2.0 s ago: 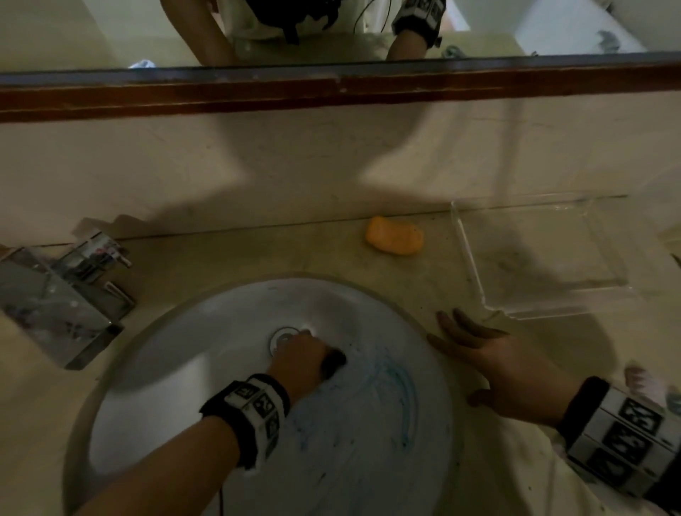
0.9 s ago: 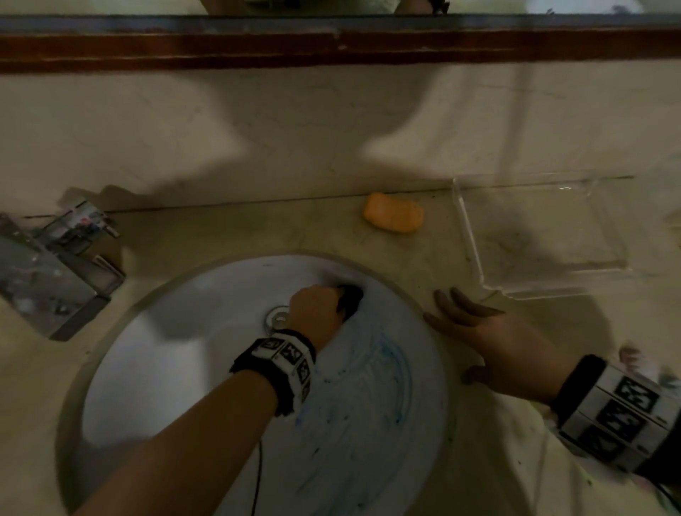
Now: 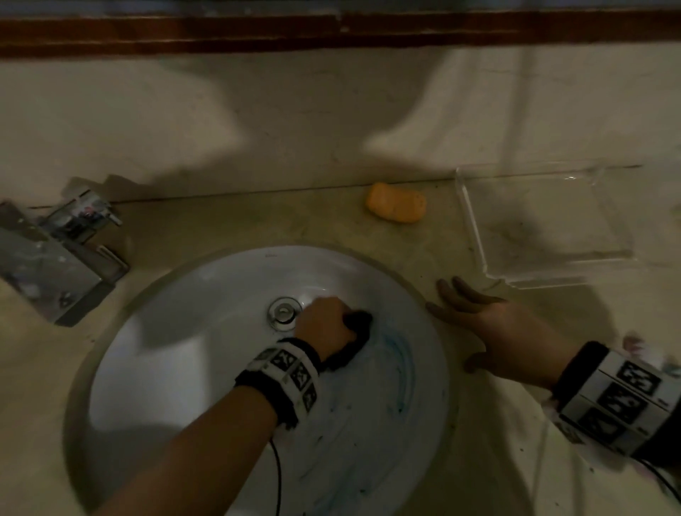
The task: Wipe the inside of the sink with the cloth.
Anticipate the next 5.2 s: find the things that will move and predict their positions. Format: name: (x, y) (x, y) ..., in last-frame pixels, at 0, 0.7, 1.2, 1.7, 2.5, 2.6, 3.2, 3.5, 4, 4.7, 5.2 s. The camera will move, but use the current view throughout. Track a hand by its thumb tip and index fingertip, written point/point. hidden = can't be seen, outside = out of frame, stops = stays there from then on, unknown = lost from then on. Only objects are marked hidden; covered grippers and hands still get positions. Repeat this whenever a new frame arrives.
black cloth: (354, 334) (400, 363) (419, 335) (412, 392) (416, 326) (422, 347) (396, 317) (380, 360) (343, 385) (407, 432) (365, 413)
left hand: (355, 324)/(343, 342) (391, 390)/(386, 380) (414, 342)/(416, 340) (398, 389)/(422, 370) (417, 323)/(421, 311) (427, 353)/(436, 343) (391, 322)/(403, 304) (375, 383)/(385, 380) (342, 369)/(353, 363) (108, 432)/(49, 344) (72, 486)/(45, 345)
right hand: (458, 363)/(419, 292) (457, 363)/(421, 289) (456, 366)/(418, 294) (457, 363)/(418, 293) (459, 364)/(420, 294) (458, 363)/(421, 294) (459, 363)/(420, 293) (458, 363)/(420, 294) (400, 426)/(351, 315) (403, 424)/(371, 411) (354, 409)/(340, 395)

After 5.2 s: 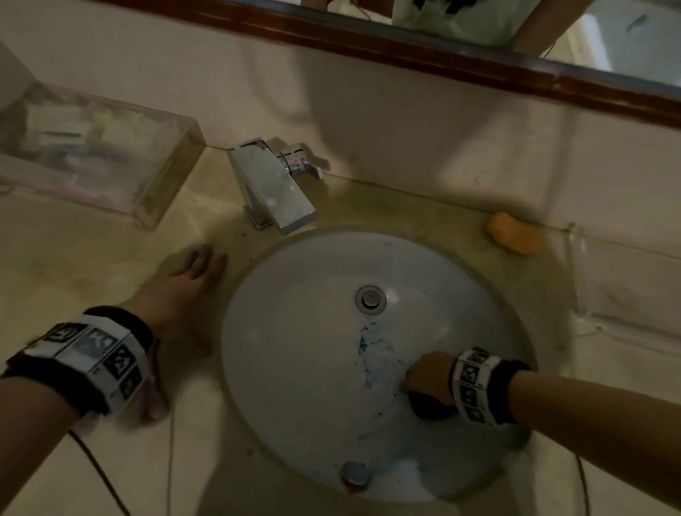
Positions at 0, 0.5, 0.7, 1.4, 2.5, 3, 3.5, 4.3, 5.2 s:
black cloth: (429, 406) (453, 451) (423, 419) (391, 419) (358, 451) (340, 357) (352, 330) (380, 330) (380, 303)
right hand: (422, 398)/(406, 385) (451, 439)/(447, 431) (414, 406)/(407, 395) (385, 406)/(384, 392) (354, 435)/(366, 430) (348, 348)/(349, 348) (354, 318)/(360, 315) (381, 319)/(389, 325) (386, 304)/(384, 283)

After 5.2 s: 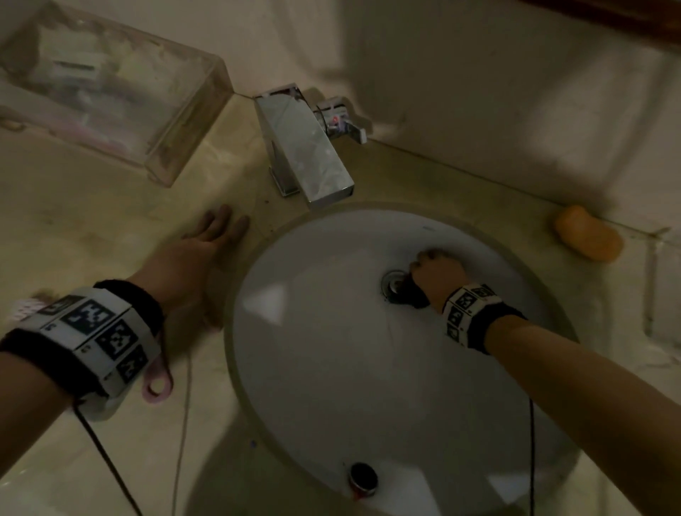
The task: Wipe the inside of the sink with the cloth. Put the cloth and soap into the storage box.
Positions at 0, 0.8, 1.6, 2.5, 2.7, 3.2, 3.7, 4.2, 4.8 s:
black cloth: (409, 293) (397, 301) (393, 304) (337, 344) (281, 291) (370, 245) (400, 311) (469, 376) outside
left hand: (228, 327)/(247, 213) (228, 330)/(244, 211) (230, 327)/(246, 215) (220, 332)/(246, 211) (221, 331)/(244, 209) (229, 315)/(246, 211) (349, 266)/(351, 263) (460, 345)/(467, 320) outside
right hand: (415, 295)/(416, 271) (401, 289)/(414, 298) (393, 294)/(409, 293) (342, 334)/(356, 339) (290, 288)/(299, 284) (374, 241)/(381, 260) (419, 320)/(408, 293) (547, 406)/(567, 350) outside

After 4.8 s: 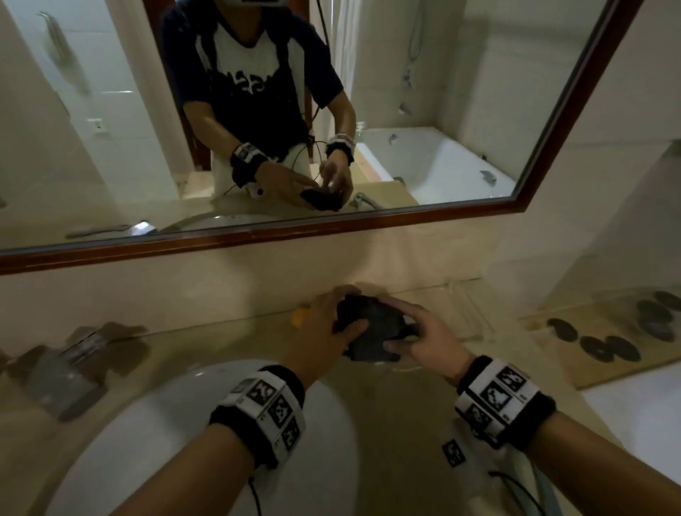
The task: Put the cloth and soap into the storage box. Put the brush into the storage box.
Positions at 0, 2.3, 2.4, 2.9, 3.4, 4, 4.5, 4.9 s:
black cloth: (370, 329) hidden hidden (389, 335) stops
orange soap bar: (300, 317) (317, 322) (321, 323) (380, 298) (385, 302) (379, 304) stops
blue-green brush: (545, 492) (545, 492) (545, 492) (545, 492) (545, 492) (545, 492) (545, 458) (538, 440)
left hand: (364, 320)/(361, 294) (316, 329)/(308, 320) (320, 325)/(314, 318) (377, 308)/(375, 286) (373, 307)/(377, 295) (423, 402)/(429, 380) (498, 460)/(466, 419) (514, 455)/(452, 400)
right hand: (382, 346)/(376, 299) (337, 317)/(336, 310) (338, 316)/(338, 311) (386, 308)/(385, 295) (398, 307)/(395, 294) (524, 419)/(518, 390) (534, 455)/(537, 443) (529, 439)/(525, 432)

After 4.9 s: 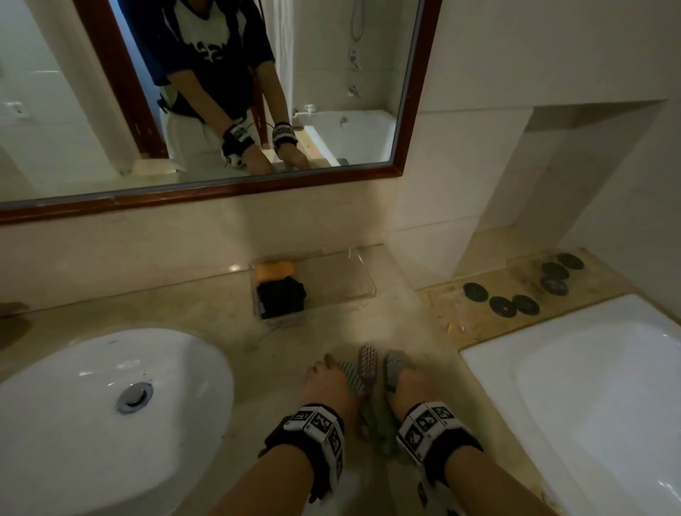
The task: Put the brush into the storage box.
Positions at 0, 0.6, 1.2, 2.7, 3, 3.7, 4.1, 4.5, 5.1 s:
light green brush: (360, 392) (348, 371) (342, 370) hidden (318, 264) (310, 281) stops
blue-green brush: (395, 376) (387, 374) (386, 375) (333, 257) (330, 258) (327, 263) (323, 265) (323, 273) (323, 273)
pink brush: (367, 379) (367, 379) (367, 379) hidden hidden hidden hidden hidden (348, 368)
left hand: (367, 388)/(324, 349) (369, 383)/(336, 357) (335, 379)/(323, 365) unknown
right hand: (388, 376)/(390, 372) (400, 381)/(401, 366) (398, 388)/(401, 361) (328, 260)/(336, 256) (327, 262)/(336, 258) (325, 269)/(335, 266) (319, 274)/(328, 272) (351, 267)/(357, 266) (343, 349)/(361, 346)

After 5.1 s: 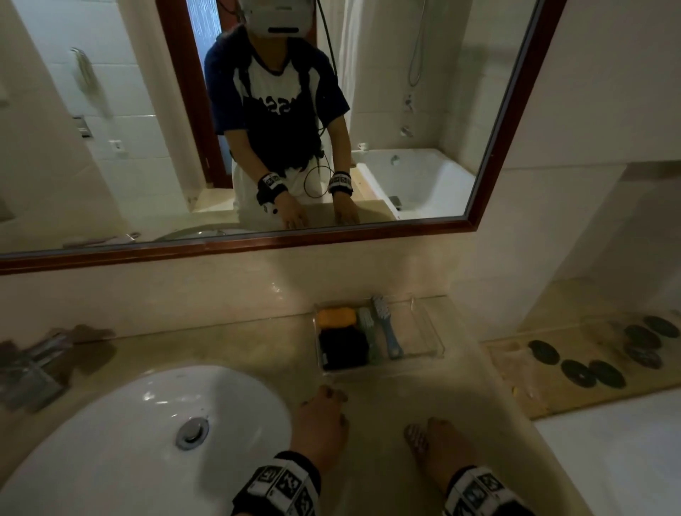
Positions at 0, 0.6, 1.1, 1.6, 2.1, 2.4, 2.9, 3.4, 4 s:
pink brush: (417, 442) (410, 449) (426, 324) (403, 318) stops
left hand: (342, 407)/(348, 388) (372, 399)/(375, 380) (370, 359)/(373, 334) (383, 404)/(385, 367) (336, 355)/(346, 328) (206, 410)/(224, 376) outside outside outside
right hand: (413, 418)/(429, 415) (413, 432)/(421, 416) (416, 311)/(421, 315) (406, 317)/(408, 317) (392, 299)/(395, 301) (290, 341)/(291, 335) outside outside outside

